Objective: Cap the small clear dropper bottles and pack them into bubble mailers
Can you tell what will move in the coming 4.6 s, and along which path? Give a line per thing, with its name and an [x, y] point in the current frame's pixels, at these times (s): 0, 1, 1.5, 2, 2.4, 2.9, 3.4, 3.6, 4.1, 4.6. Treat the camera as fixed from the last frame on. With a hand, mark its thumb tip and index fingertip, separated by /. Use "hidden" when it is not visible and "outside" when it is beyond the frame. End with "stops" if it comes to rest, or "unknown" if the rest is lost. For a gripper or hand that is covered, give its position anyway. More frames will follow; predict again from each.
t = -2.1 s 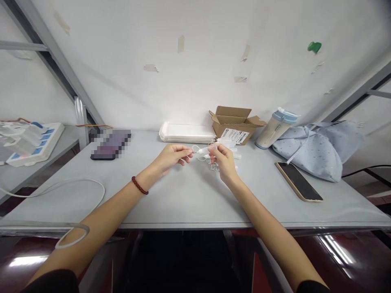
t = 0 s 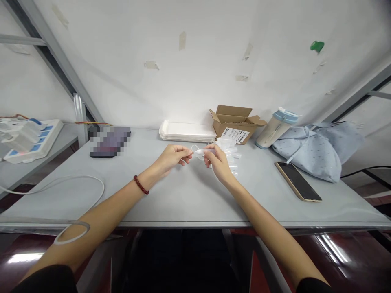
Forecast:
small clear dropper bottle: [204, 152] [201, 152] [204, 152] [201, 150] [182, 151] [178, 150] [177, 149] [174, 150] stops
left hand: [195, 151]/[192, 157] [193, 150]/[192, 156] [193, 149]/[192, 156] [190, 147]/[189, 154] [178, 146]/[176, 149] [170, 147]/[170, 150] [167, 147]/[167, 149] [173, 144]/[174, 149] [189, 152]/[193, 151] [191, 155]/[189, 159]
right hand: [204, 150]/[205, 151] [201, 152]/[203, 151] [203, 150]/[204, 150] [203, 150]/[203, 146] [214, 151]/[209, 149] [211, 159]/[203, 156] [211, 159]/[203, 157] [206, 156]/[198, 151] [199, 156]/[193, 153] [201, 151]/[199, 156]

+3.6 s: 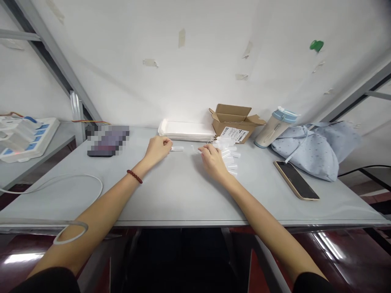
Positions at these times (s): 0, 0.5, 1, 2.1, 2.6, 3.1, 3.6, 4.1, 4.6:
small clear dropper bottle: [204, 151] [200, 155] [201, 155] [200, 157] stops
left hand: [172, 143]/[173, 148] [188, 152]/[192, 150] [190, 154]/[188, 158] [195, 153]/[191, 158] [197, 153]/[194, 157] [198, 154]/[195, 159] [198, 157]/[193, 162] [198, 160]/[196, 165] [196, 153]/[195, 160]
right hand: [205, 155]/[198, 150] [198, 155]/[193, 152] [201, 150]/[198, 155] [197, 154]/[198, 161] [197, 153]/[198, 160] [198, 153]/[199, 159] [198, 154]/[198, 160] [197, 156]/[199, 161] [197, 152]/[198, 158]

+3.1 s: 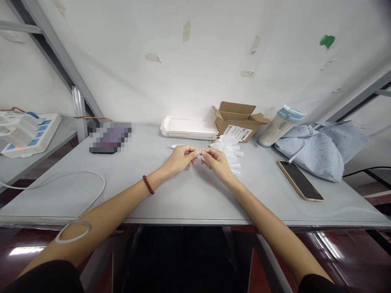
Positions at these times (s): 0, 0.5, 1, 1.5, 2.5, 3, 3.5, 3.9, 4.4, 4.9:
small clear dropper bottle: [203, 155] [204, 155] [204, 156] [203, 157] [198, 161] [180, 151] [179, 151] [179, 151] [179, 151] hidden
left hand: [201, 152]/[198, 157] [201, 155]/[196, 160] [202, 158]/[199, 163] [199, 151]/[199, 158] [186, 158]/[186, 161] [168, 150]/[169, 152] [166, 149]/[165, 151] [168, 150]/[168, 151] [171, 150]/[171, 153] [193, 152]/[191, 153]
right hand: [201, 151]/[202, 157] [201, 152]/[201, 158] [201, 154]/[202, 159] [201, 150]/[202, 157] [209, 147]/[208, 151] [218, 148]/[215, 149] [220, 159]/[214, 156] [220, 154]/[217, 158] [221, 153]/[218, 157] [214, 147]/[216, 153]

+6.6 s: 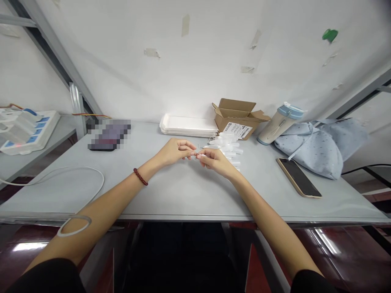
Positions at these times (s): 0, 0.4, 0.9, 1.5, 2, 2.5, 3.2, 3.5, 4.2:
left hand: [197, 154]/[195, 151] [198, 154]/[195, 152] [196, 156]/[194, 154] [196, 158]/[193, 154] [196, 159]/[196, 155] [197, 159]/[195, 163] [198, 164]/[196, 168] [196, 149]/[195, 158] [199, 160]/[196, 164]
right hand: [196, 156]/[199, 162] [197, 157]/[201, 163] [196, 159]/[199, 164] [197, 161]/[198, 167] [196, 161]/[198, 167] [196, 163]/[195, 158] [196, 167]/[194, 159] [196, 162]/[194, 153] [196, 164]/[195, 157]

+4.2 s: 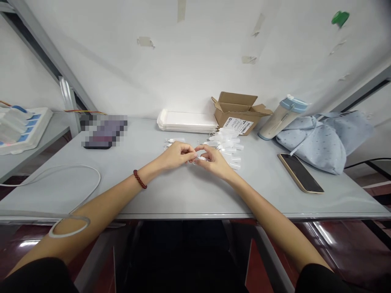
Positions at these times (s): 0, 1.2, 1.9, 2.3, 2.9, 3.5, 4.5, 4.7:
small clear dropper bottle: [203, 159] [201, 152] [203, 151] [197, 153] [174, 150] [177, 142] hidden hidden
left hand: [198, 157]/[195, 161] [196, 151]/[194, 155] [190, 139]/[189, 145] [185, 155]/[185, 159] [162, 152]/[159, 155] [166, 142]/[166, 146] [190, 143]/[189, 148] [189, 146]/[189, 149]
right hand: [195, 161]/[194, 154] [195, 157]/[192, 149] [198, 155]/[196, 148] [194, 157]/[196, 147] [210, 149]/[206, 145] [213, 151]/[206, 147] [200, 153]/[195, 148] [200, 153]/[195, 149]

